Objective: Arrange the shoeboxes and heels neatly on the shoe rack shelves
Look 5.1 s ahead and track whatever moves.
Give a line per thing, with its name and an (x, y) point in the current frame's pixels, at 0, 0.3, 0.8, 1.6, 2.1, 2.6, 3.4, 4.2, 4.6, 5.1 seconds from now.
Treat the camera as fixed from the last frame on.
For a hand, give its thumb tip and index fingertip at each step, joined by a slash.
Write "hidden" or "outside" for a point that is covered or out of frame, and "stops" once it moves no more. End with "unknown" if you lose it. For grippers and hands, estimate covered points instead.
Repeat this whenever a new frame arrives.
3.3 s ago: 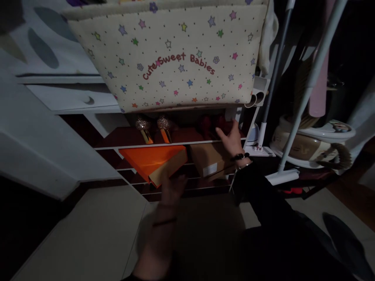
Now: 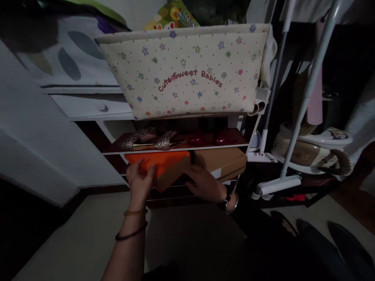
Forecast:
brown cardboard shoebox: (220, 163) (220, 163) (220, 163) (220, 163) (220, 163) (220, 163) (221, 163) (218, 165) (218, 165) (222, 170)
left hand: (152, 164)/(145, 159) (176, 178)/(172, 171) (193, 180)/(189, 187) (159, 184)/(179, 205) (168, 183)/(182, 207) (169, 192)/(184, 213) (197, 178)/(199, 182) (193, 179)/(202, 181) (179, 180)/(185, 180) (153, 184)/(158, 183)
right hand: (187, 182)/(180, 172) (201, 209)/(193, 201) (204, 187)/(213, 195) (257, 169)/(241, 196) (254, 171)/(241, 199) (254, 173)/(241, 204) (227, 176)/(229, 163) (214, 191)/(208, 170) (213, 188)/(205, 179) (220, 197)/(209, 190)

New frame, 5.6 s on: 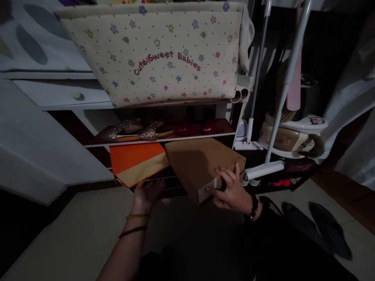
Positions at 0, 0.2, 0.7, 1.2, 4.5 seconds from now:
brown cardboard shoebox: (204, 165) (207, 168) (207, 180) (207, 182) (202, 153)
left hand: (147, 179)/(151, 176) (164, 174)/(172, 174) (168, 169)/(180, 169) (173, 175)/(167, 168) (170, 166)/(172, 162)
right hand: (216, 197)/(203, 189) (220, 202)/(208, 189) (238, 205)/(257, 165) (239, 184)/(237, 176) (208, 164)/(223, 148)

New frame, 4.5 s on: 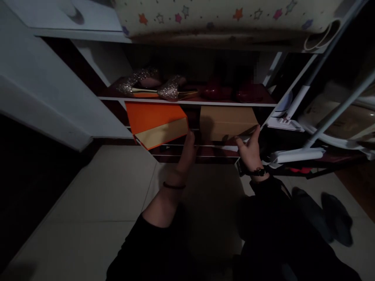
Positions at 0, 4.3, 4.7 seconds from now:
orange shoebox: (157, 124) hidden (156, 115)
dark red high heel: (249, 92) (249, 92) (242, 90)
right hand: (235, 137)/(257, 121) (176, 135)/(178, 117) (237, 101)/(235, 81)

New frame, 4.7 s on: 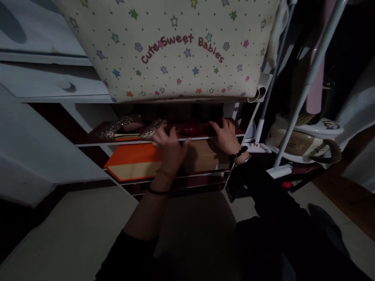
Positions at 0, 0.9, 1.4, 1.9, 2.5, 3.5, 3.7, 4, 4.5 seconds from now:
glittery gold high heel: (119, 128) (119, 128) (119, 128) (119, 128) (114, 130) (140, 122) stops
glittery gold high heel: (152, 130) (152, 130) (152, 130) (152, 130) (154, 130) (168, 122) stops
dark red high heel: (189, 128) (200, 121) (204, 119) (202, 120) (204, 123) stops
dark red high heel: (216, 127) (222, 117) (220, 120) stops
right hand: (214, 137)/(210, 122) (216, 118)/(222, 112) (214, 130)/(223, 115) (214, 132)/(226, 115) (155, 145)/(146, 125) (162, 131)/(173, 117) (166, 135)/(176, 118) (166, 136)/(175, 119) (168, 138)/(175, 119)

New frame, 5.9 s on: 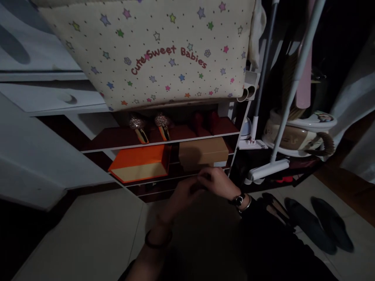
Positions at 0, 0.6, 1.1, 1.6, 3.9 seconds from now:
brown cardboard shoebox: (203, 154) (203, 154) (203, 154) (203, 154) (209, 163)
left hand: (205, 190)/(206, 186) (200, 190)/(199, 184) (167, 234)/(130, 175) (173, 230)/(141, 169) (180, 184)/(187, 183)
right hand: (199, 177)/(198, 180) (190, 183)/(191, 178) (226, 204)/(214, 149) (230, 204)/(224, 148) (215, 189)/(207, 180)

